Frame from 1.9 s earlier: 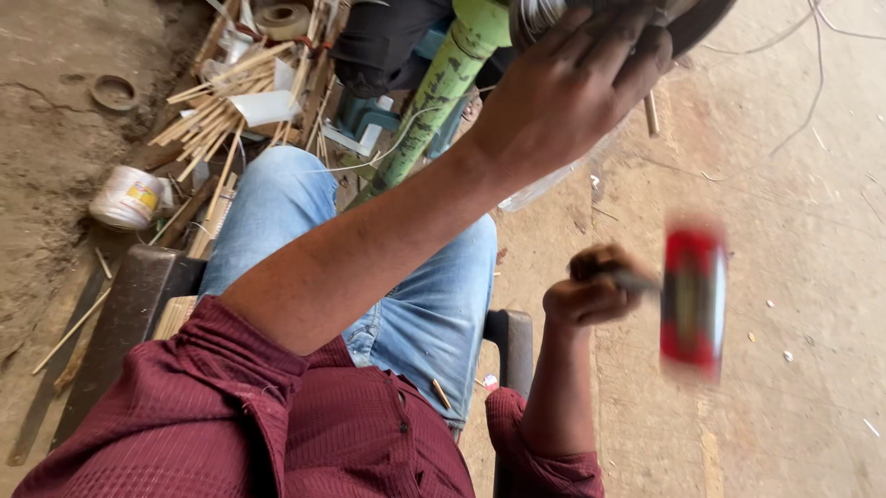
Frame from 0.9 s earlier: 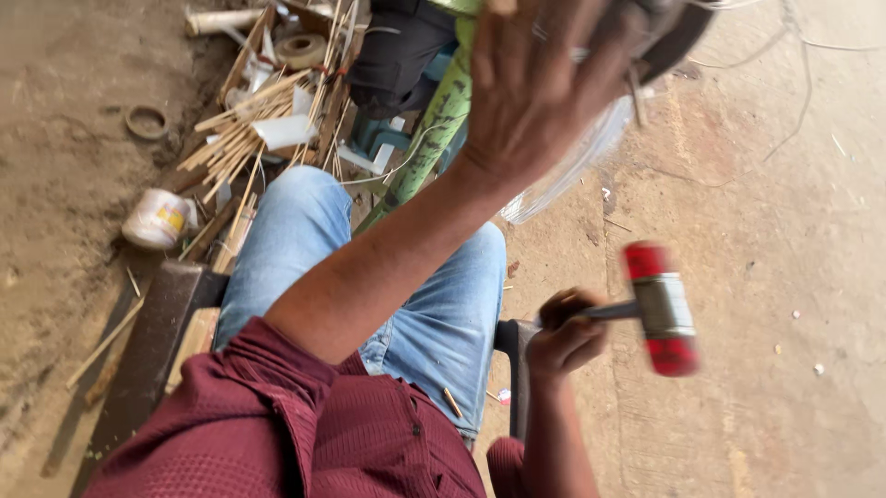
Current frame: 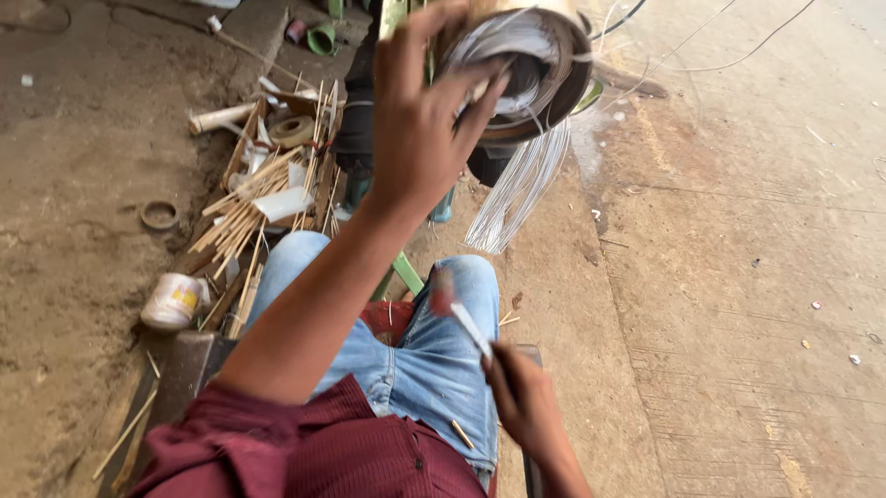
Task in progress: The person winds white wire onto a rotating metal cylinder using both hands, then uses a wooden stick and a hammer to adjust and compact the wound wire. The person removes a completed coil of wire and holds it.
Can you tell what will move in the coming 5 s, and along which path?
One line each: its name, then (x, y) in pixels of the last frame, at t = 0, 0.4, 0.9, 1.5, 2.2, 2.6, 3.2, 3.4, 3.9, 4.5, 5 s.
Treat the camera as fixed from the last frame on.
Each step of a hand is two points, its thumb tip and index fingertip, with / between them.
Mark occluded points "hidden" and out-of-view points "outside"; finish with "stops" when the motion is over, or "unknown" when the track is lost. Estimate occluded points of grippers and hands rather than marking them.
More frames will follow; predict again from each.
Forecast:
red-tipped mallet with steel handle: (465, 324) (433, 398) (444, 407) stops
metal cylinder with white wire windings: (512, 55) (502, 6) (504, 37) (475, 56) (492, 38) (490, 24) (497, 31) (501, 27) (510, 43) (494, 46) (494, 46)
thin bamboo stick: hidden hidden (591, 328) (484, 312) (564, 266) (517, 96) hidden hidden hidden hidden hidden
left hand: (502, 87)/(488, 71) (585, 124)/(607, 98) (481, 214)/(548, 220) (479, 156)/(470, 96) (487, 162)/(477, 88) (486, 147)/(478, 87) (467, 110)/(436, 51) (476, 29)/outside (451, 33)/outside (425, 112)/(403, 64) (258, 248)/(252, 235)
right hand: (490, 366)/(488, 356) (467, 433)/(465, 408) (613, 338)/(619, 321) (510, 346)/(511, 339) (587, 328)/(611, 333) (529, 108)/(548, 112) (484, 121)/(484, 94) (467, 124)/(471, 85) (467, 146)/(470, 121) (501, 214)/(504, 190) (484, 449)/(492, 441)

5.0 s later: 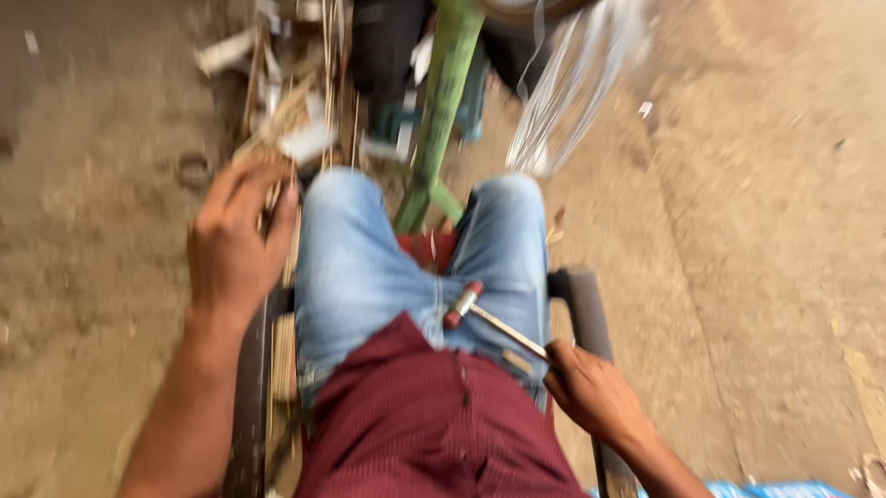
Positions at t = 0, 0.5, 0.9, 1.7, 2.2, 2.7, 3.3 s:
red-tipped mallet with steel handle: (501, 326) (560, 78) (642, 250) (699, 177) (598, 126) (624, 139) (681, 290)
left hand: (291, 188)/(282, 173) (276, 212)/(273, 195) (358, 245)/(350, 201) (698, 59)/(675, 25) (608, 18)/outside (595, 23)/(587, 21) (637, 217)/(638, 189)
right hand: (545, 367)/(553, 359) (566, 148)/(575, 113) (649, 251)/(617, 206) (839, 262)/(666, 229) (636, 186)/(562, 170) (655, 206)/(563, 194) (711, 353)/(645, 351)

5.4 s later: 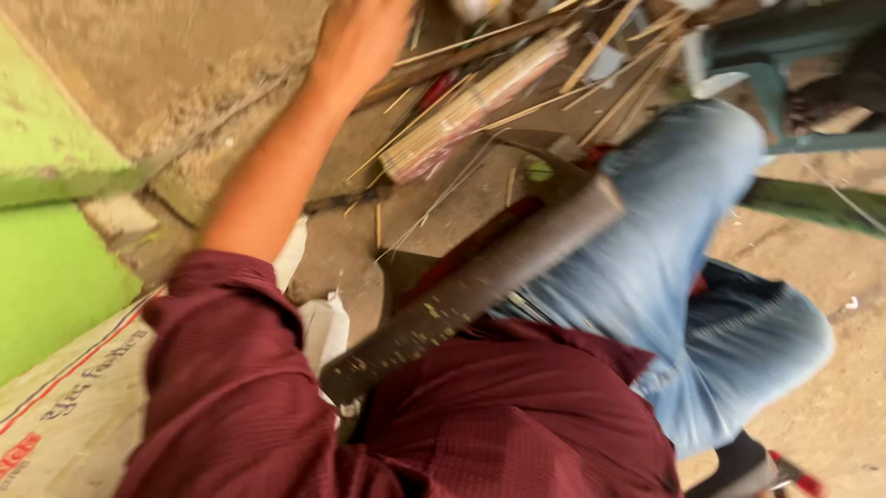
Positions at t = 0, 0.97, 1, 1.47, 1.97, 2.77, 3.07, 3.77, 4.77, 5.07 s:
red-tipped mallet with steel handle: (782, 477) (781, 497) outside outside outside outside outside outside outside outside
thick wooden rod with black tape: hidden (404, 109) (417, 94) outside outside outside outside outside outside outside
left hand: (377, 38)/(373, 33) (438, 108)/(429, 83) (452, 92)/(442, 67) outside outside outside outside outside outside outside
right hand: (760, 443)/(764, 424) (769, 489)/(791, 493) (780, 494)/(804, 497) outside unknown

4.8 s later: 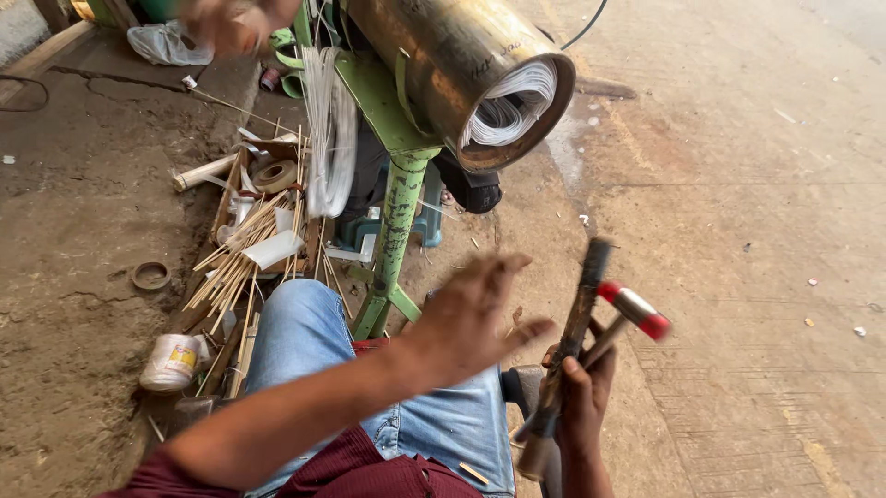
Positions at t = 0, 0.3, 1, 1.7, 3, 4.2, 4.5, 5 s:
red-tipped mallet with steel handle: (615, 329) (644, 340) (764, 393) (644, 311) (508, 151) (720, 432) (635, 373) (755, 339)
thick wooden rod with black tape: (566, 357) (631, 314) (424, 207) (433, 195) (439, 191) (425, 248) (467, 354) (485, 280)
left hand: (555, 330)/(532, 269) (631, 361)/(621, 326) (465, 186)/(491, 131) (479, 166)/(489, 115) (484, 160)/(484, 127) (434, 230)/(465, 180) (515, 359)/(505, 343) (545, 353)/(507, 333)
right hand: (567, 358)/(588, 323) (574, 367)/(627, 344) (846, 448)/(814, 453) (644, 356)/(664, 307) (515, 185)/(517, 155) (755, 429)/(769, 420) (696, 339)/(647, 325) (726, 364)/(708, 339)

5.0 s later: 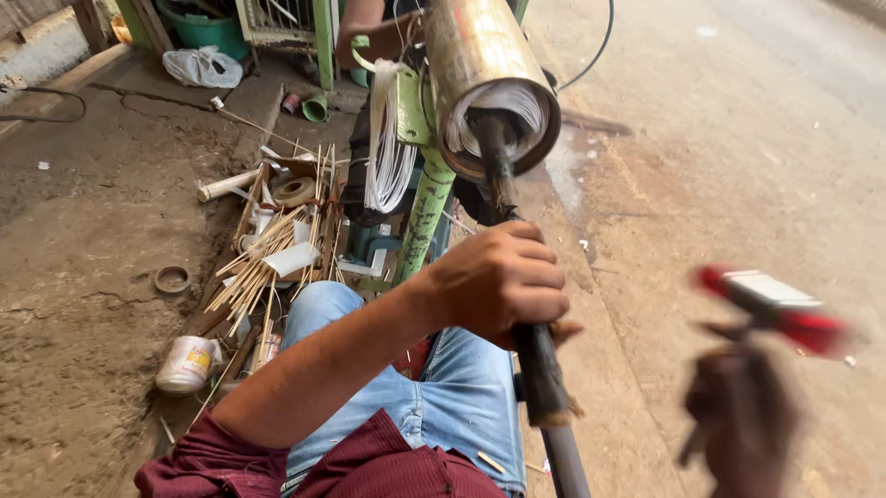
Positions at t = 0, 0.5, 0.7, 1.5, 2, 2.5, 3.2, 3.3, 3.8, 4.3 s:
red-tipped mallet with steel handle: (750, 332) (553, 215) (800, 267) (538, 229) (586, 406) (608, 357) (601, 331) (600, 331) (590, 372) (590, 347)
metal cylinder with white wire windings: (487, 86) (487, 86) (487, 86) (487, 86) (487, 86) (469, 91) (511, 114) stops
thick wooden rod with black tape: (519, 270) (466, 260) (458, 256) (512, 278) (598, 396) (586, 391) (561, 340) (560, 323) (533, 326) (485, 319)
left hand: (571, 333)/(538, 315) (494, 330)/(476, 307) (471, 319)/(460, 295) (561, 341)/(540, 328) (588, 287)/(602, 268) (474, 179)/(455, 150) (501, 342)/(502, 267) (533, 410)/(536, 308) (485, 302)/(494, 281) (483, 231)/(474, 222)
right hand: (726, 353)/(709, 334) (577, 248)/(572, 237) (798, 219)/(816, 181) (569, 265)/(558, 235) (614, 335)/(587, 318) (606, 358)/(593, 349) (548, 347)/(581, 336) (535, 353)/(580, 330) (669, 402)/(582, 339) (594, 390)/(597, 349)

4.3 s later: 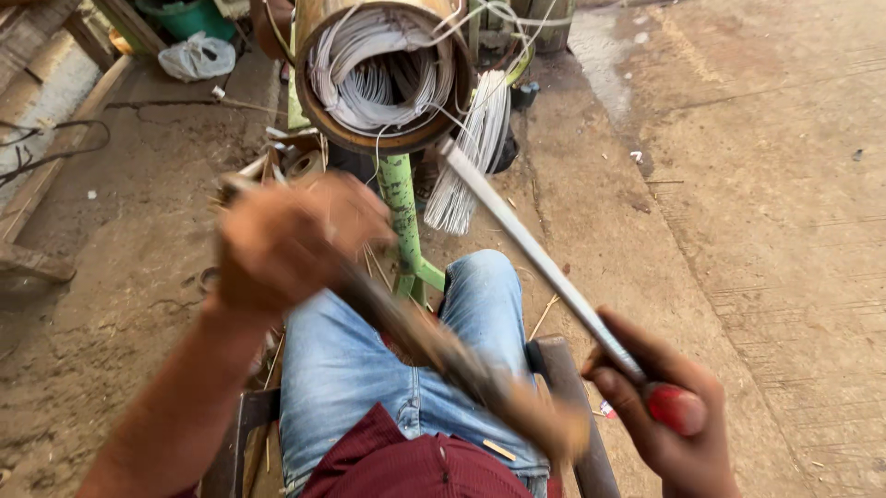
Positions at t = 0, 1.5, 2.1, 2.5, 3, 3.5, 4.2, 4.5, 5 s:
red-tipped mallet with steel handle: (588, 318) (495, 161) (461, 203) (441, 195) (478, 193) (504, 160) (432, 219) (437, 218) (530, 199)
metal cylinder with white wire windings: (383, 58) (393, 72) (393, 75) (391, 70) (395, 81) (391, 92) (396, 97) (395, 86) (389, 73)
thick wooden rod with black tape: (408, 325) (323, 80) (319, 81) (341, 69) (340, 83) (328, 91) (322, 100) (346, 92) (410, 263)
left hand: (389, 210)/(373, 201) (331, 105)/(315, 96) (327, 104)/(315, 105) (338, 111)/(315, 94) (336, 111)/(316, 107) (330, 111)/(313, 117) (326, 118)/(305, 119) (338, 119)/(309, 117) (373, 188)/(374, 154)
right hand: (594, 374)/(599, 319) (530, 218)/(529, 187) (478, 271)/(480, 203) (438, 248)/(450, 201) (494, 255)/(491, 202) (538, 224)/(508, 183) (415, 272)/(425, 200) (442, 269)/(447, 213) (541, 241)/(544, 187)

